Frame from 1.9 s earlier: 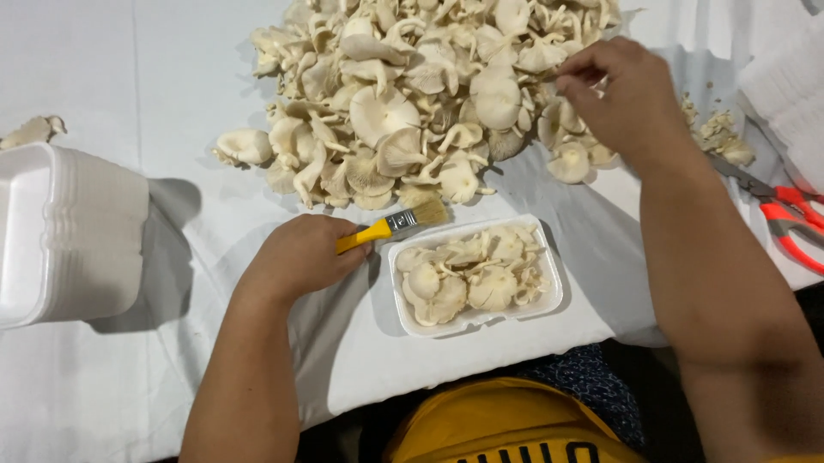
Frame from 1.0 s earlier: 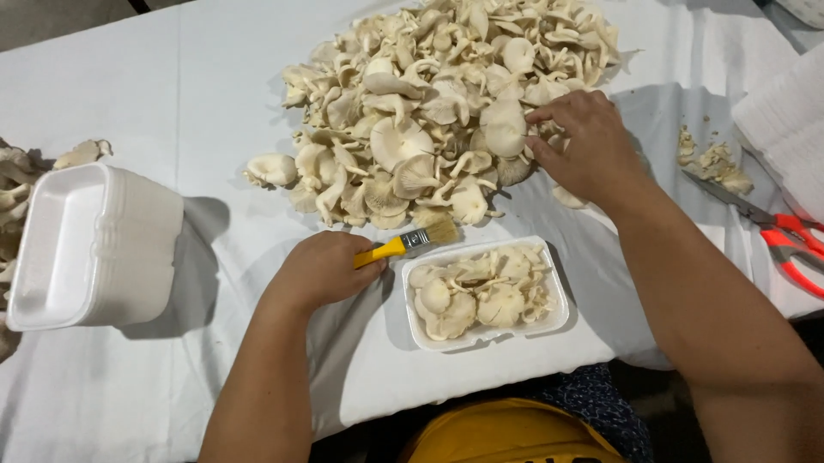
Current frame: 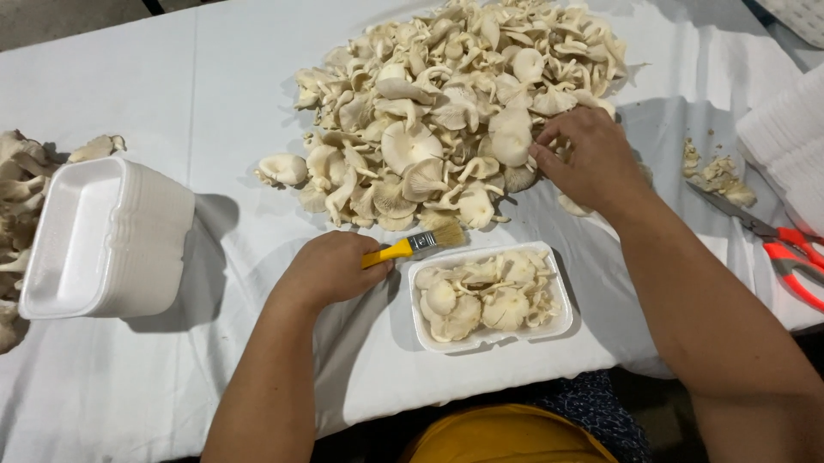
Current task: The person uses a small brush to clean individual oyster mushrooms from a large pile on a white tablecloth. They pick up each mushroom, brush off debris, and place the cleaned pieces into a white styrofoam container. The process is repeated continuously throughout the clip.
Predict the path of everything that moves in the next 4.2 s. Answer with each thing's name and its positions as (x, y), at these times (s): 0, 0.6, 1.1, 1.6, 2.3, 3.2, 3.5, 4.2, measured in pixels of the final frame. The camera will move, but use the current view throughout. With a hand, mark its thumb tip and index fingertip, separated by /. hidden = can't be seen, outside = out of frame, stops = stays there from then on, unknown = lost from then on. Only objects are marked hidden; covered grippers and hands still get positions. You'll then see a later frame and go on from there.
small yellow-handled brush: (411, 246) (411, 245) (411, 245) (411, 244) (411, 245) (411, 245) (414, 244) (402, 201)
cream oyster mushroom with thin stem: (475, 207) (475, 207) (475, 207) (475, 207) (475, 207) (492, 166) (499, 178) (481, 169)
round-capped cream oyster mushroom: (511, 145) (519, 208) stops
left hand: (384, 266)/(375, 270) (385, 265)/(371, 277) (384, 268)/(378, 265) (386, 268)/(376, 265) (386, 268)/(376, 267) (384, 270)/(378, 268) (383, 270)/(379, 269) (389, 227)/(378, 231)
right hand: (536, 152)/(545, 147) (538, 197)/(543, 197) (540, 137)/(544, 118) (517, 167)/(512, 154) (493, 226)/(501, 212) (513, 185)/(504, 173) (517, 172)/(521, 156) (505, 169)/(505, 157)

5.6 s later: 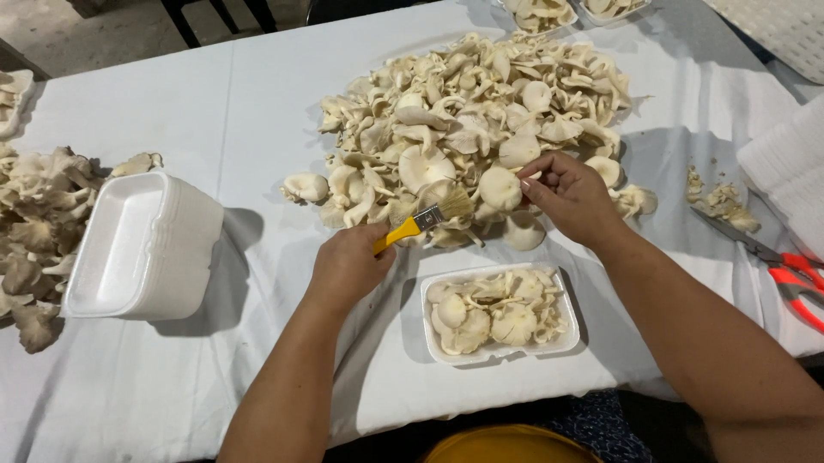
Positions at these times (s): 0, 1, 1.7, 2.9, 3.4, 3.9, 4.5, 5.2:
small yellow-handled brush: (418, 223) (416, 217) (430, 224) (436, 229) (421, 218) (438, 232) (414, 215) (436, 232)
cream oyster mushroom with thin stem: (500, 189) (496, 192) (490, 182) (485, 209) (508, 180) (489, 201) (498, 191) (492, 201)
left hand: (389, 254)/(389, 249) (391, 247)/(389, 235) (402, 253)/(400, 250) (406, 254)/(405, 247) (395, 247)/(392, 242) (411, 255)/(406, 254) (392, 244)/(389, 243) (410, 256)/(403, 256)
right hand: (528, 185)/(526, 174) (524, 189)/(524, 175) (511, 194)/(516, 181) (504, 210)/(502, 198) (532, 180)/(530, 166) (506, 209)/(504, 195) (523, 188)/(520, 174) (515, 200)/(512, 188)

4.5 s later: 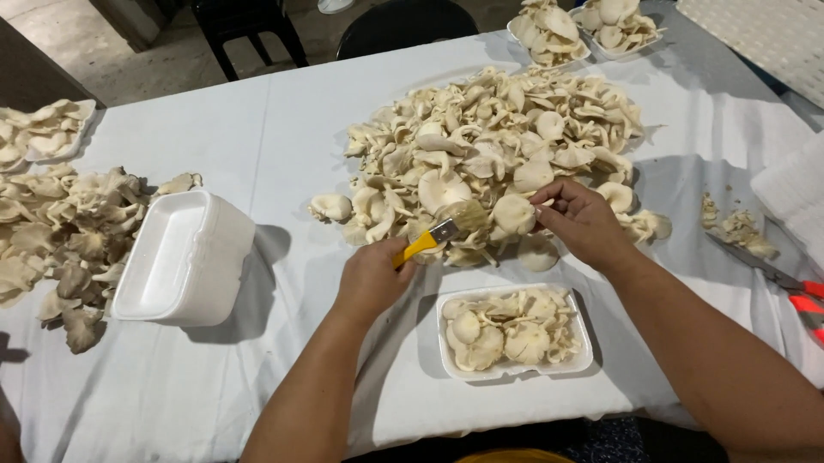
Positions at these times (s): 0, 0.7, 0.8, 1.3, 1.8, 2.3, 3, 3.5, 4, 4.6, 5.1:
small yellow-handled brush: (433, 235) (453, 252) (451, 252) (451, 249) (437, 241) (455, 252) (448, 247) (448, 246) (453, 250) (451, 246) (443, 241)
left hand: (411, 262)/(408, 262) (428, 275)/(421, 274) (425, 274)/(418, 277) (422, 272)/(421, 277) (412, 267)/(412, 264) (427, 274)/(422, 274) (422, 272)/(419, 270) (422, 271)/(420, 272) (428, 272)/(422, 274) (426, 269)/(421, 270) (421, 265)/(416, 267)
right hand: (537, 212)/(535, 198) (530, 223)/(527, 212) (536, 224)/(532, 212) (530, 224)/(529, 212) (544, 205)/(543, 192) (526, 225)/(524, 211) (534, 216)/(531, 203) (533, 219)/(532, 206) (525, 230)/(521, 219) (523, 231)/(519, 221) (536, 216)/(533, 202)

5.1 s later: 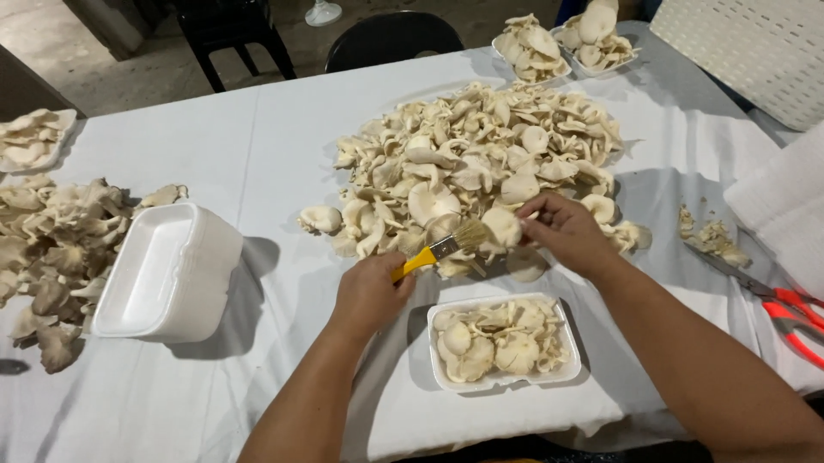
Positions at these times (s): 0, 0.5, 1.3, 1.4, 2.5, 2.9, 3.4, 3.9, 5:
cream oyster mushroom with thin stem: (501, 228) (512, 212) (508, 218) (509, 220) (495, 229) (490, 233) (494, 236) (493, 237) (499, 228)
right hand: (522, 228)/(519, 214) (533, 212)/(530, 201) (526, 217)/(525, 205) (526, 217)/(524, 205) (520, 225)/(517, 215) (512, 234)/(510, 222) (512, 237)/(509, 226) (513, 239)/(510, 228) (522, 227)/(519, 215)

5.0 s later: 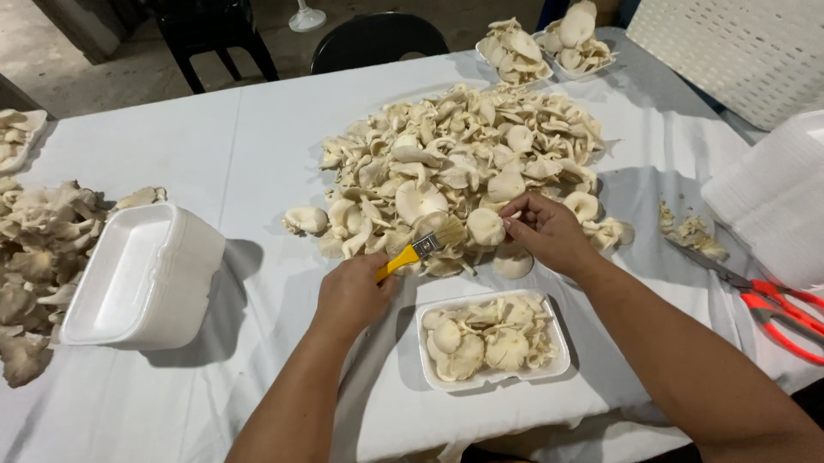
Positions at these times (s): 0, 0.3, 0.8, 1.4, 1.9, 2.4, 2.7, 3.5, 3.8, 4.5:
small yellow-handled brush: (416, 251) (430, 262) (423, 257) (414, 250) (425, 260) (420, 257) (415, 255) (425, 261) (421, 258) (427, 261)
left hand: (390, 280)/(389, 270) (402, 285)/(401, 285) (398, 281)/(394, 276) (391, 277)/(390, 278) (399, 284)/(392, 290) (393, 284)/(392, 286) (389, 282)/(388, 281) (398, 286)/(393, 290) stops
right hand: (508, 224)/(505, 213) (498, 237)/(495, 228) (500, 238)/(497, 227) (517, 219)/(515, 209) (499, 241)/(496, 230) stops

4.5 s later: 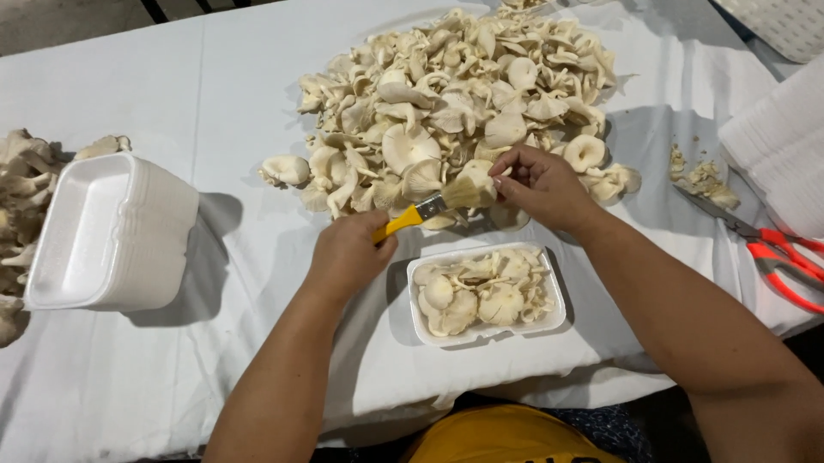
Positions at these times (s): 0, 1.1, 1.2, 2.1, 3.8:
cream oyster mushroom with thin stem: (476, 183) (482, 182) (478, 185) (481, 181) (576, 196)
right hand: (497, 184)/(496, 172) (508, 180)/(506, 169) (500, 184)/(498, 173) (501, 177)/(500, 165) outside/(637, 462)

